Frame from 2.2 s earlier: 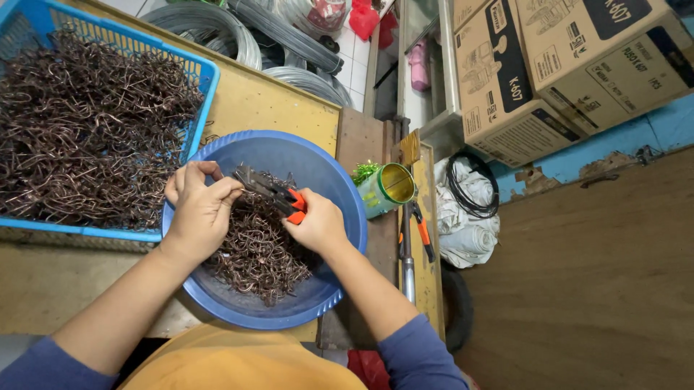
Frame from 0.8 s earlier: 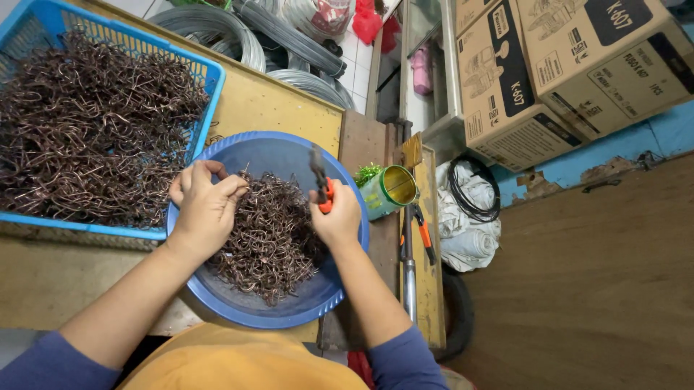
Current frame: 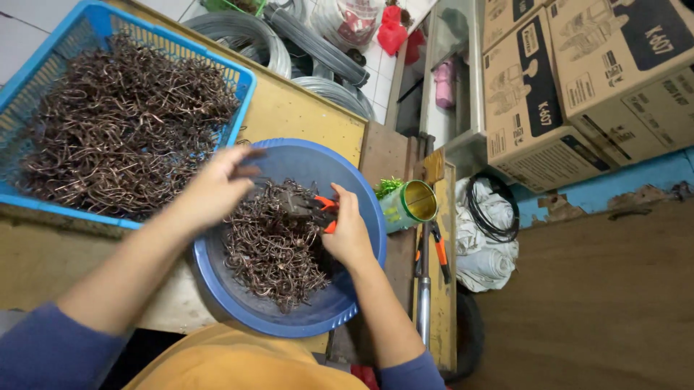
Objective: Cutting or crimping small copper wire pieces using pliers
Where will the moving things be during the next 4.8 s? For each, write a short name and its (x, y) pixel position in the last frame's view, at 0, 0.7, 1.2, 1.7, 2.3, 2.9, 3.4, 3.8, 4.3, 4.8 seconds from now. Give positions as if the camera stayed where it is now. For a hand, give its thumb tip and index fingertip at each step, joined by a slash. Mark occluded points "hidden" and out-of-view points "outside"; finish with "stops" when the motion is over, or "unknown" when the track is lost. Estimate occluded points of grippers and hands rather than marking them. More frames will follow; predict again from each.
orange-handled cutting pliers: (314, 210) (297, 225) (296, 229) (297, 227) (295, 227) (294, 227) (296, 226) (295, 227) (298, 226) (311, 201)
left hand: (252, 189)/(263, 149) (208, 124)/(200, 120) (194, 123)/(199, 116) (199, 99)/(197, 98) (206, 89)/(201, 89) (204, 88)/(204, 87) (225, 100)/(217, 89) (178, 86)/(147, 57) (187, 98)/(179, 91) (182, 118)/(177, 100)
right hand: (322, 228)/(333, 185) (323, 238)/(311, 213) (324, 243)/(312, 216) (324, 242)/(312, 217) (319, 243)/(310, 214) (319, 243)/(310, 214) (320, 244)/(310, 213) (322, 242)/(310, 216) (303, 245)/(326, 240) (311, 228)/(318, 212)

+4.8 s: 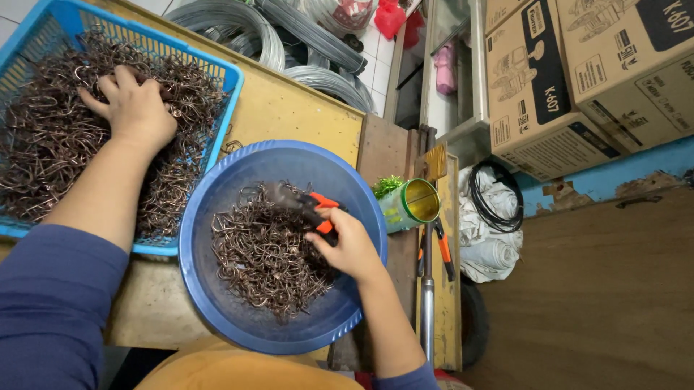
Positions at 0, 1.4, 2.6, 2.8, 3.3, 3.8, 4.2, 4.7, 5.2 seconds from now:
orange-handled cutting pliers: (306, 208) (305, 212) (303, 212) (301, 212) (300, 212) (305, 208) (321, 197) (324, 191) (330, 187)
small copper wire piece: hidden hidden hidden hidden hidden hidden hidden (202, 91) (292, 227)
left hand: (167, 122)/(160, 103) (163, 98)/(153, 83) (187, 85)/(186, 68) (180, 86)/(181, 69) (188, 97)/(177, 91) (192, 100)/(190, 87) (181, 90)/(173, 85) (206, 90)/(194, 87) (285, 230)/(287, 231)
right hand: (307, 237)/(313, 219) (321, 231)/(319, 219) (319, 233)/(319, 224) (320, 233)/(317, 222) (317, 233)/(317, 224) (313, 230)/(320, 219) (321, 213)/(331, 223) (316, 216)/(330, 223) (324, 211)/(331, 217)

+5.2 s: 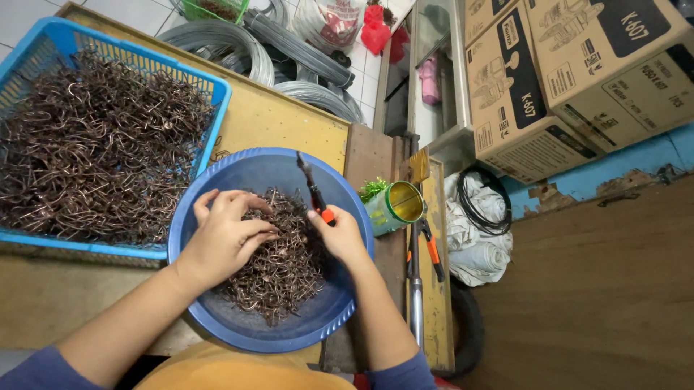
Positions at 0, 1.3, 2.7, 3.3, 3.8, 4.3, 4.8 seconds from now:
orange-handled cutting pliers: (316, 193) (290, 206) (292, 212) (288, 210) stops
small copper wire piece: (275, 231) (250, 195) (255, 201) (253, 200) (252, 197) stops
left hand: (269, 234)/(271, 235) (249, 205)/(247, 202) (255, 207)/(254, 207) (254, 208)/(254, 206) (252, 204)/(253, 203) (252, 204)/(251, 204) (250, 202)/(247, 200)
right hand: (310, 216)/(317, 223) (312, 244)/(309, 227) (310, 243)/(310, 206) (299, 239)/(301, 210) (303, 236)/(303, 210) (292, 234)/(303, 209) (296, 238)/(304, 224)

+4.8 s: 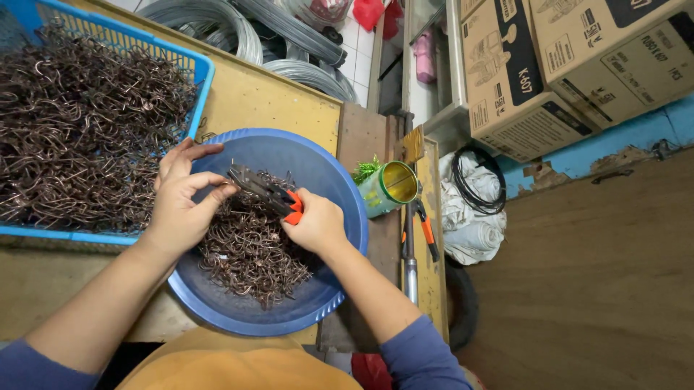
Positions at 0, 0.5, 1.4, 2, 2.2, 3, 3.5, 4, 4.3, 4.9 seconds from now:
orange-handled cutting pliers: (272, 195) (270, 192) (313, 197) (284, 202) (272, 209) (270, 212) (271, 216) (274, 212) (274, 202) (274, 202)
small copper wire piece: hidden hidden hidden hidden hidden hidden (105, 99) (205, 171) (239, 194) (236, 194)
left hand: (234, 187)/(231, 185) (234, 185)/(231, 183) (256, 214)/(251, 157) (271, 237)/(277, 223) (269, 241)/(278, 227) (99, 108)/(77, 108) (112, 100)/(100, 95) (196, 185)/(205, 174) (235, 203)/(234, 197) (233, 207)/(237, 194)
right hand: (285, 223)/(294, 208) (286, 218)/(295, 208) (306, 208)/(312, 184) (295, 217)/(290, 184) (291, 225)/(281, 190) (286, 227)/(280, 197) (289, 228)/(281, 197) (290, 225)/(282, 193) (289, 218)/(286, 186) (289, 218)/(288, 186)

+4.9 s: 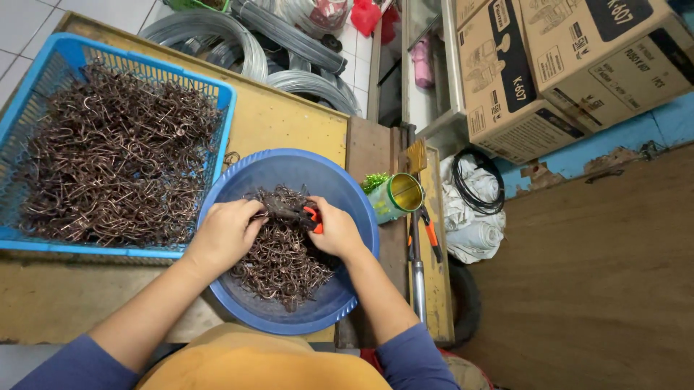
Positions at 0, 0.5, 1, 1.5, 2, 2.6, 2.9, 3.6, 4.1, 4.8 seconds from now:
orange-handled cutting pliers: (296, 214) (311, 212) (321, 196) (316, 193) (317, 197) (313, 197) (306, 196) (300, 200) stops
small copper wire piece: (265, 209) (263, 207) (261, 208) (269, 191) (282, 195) (269, 180) (265, 181) (268, 184) stops
left hand: (262, 221)/(265, 209) (261, 213)/(262, 206) (260, 216)/(257, 208) (276, 200)/(274, 197) (282, 203)/(282, 195) (269, 195)/(264, 193) (267, 191)/(260, 189) (268, 191)/(265, 191) stops
right hand: (310, 229)/(308, 200) (319, 223)/(314, 195) (321, 227)/(317, 212) (311, 218)/(313, 220) (313, 222)/(318, 217) (314, 225)/(319, 216) (317, 230)/(320, 220) (315, 231)/(317, 220) (310, 229)/(315, 220) (310, 229)/(312, 206)

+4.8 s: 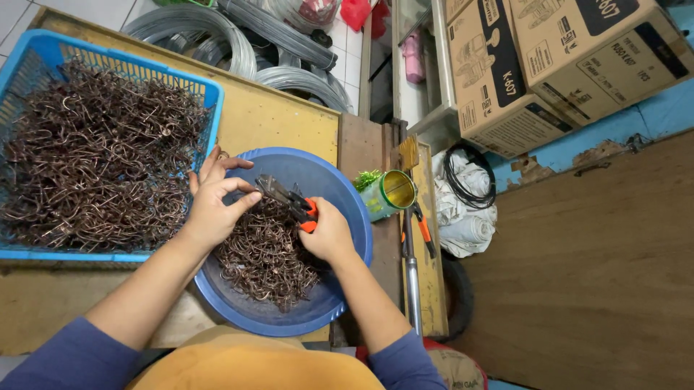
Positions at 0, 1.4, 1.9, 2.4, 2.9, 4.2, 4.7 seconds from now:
orange-handled cutting pliers: (292, 203) (289, 204) (287, 203) (286, 203) (304, 194) (318, 196) (316, 195)
left hand: (261, 195)/(257, 193) (262, 195)/(256, 193) (260, 196)/(255, 194) (261, 196)/(255, 194) (259, 194)/(254, 194) (160, 205)/(134, 178) (139, 198)/(132, 195)
right hand: (302, 230)/(304, 206) (282, 225)/(306, 206) (288, 223)/(302, 204) (289, 224)/(304, 216) (303, 213)/(314, 204) (315, 213)/(318, 206) (314, 214)/(319, 198)

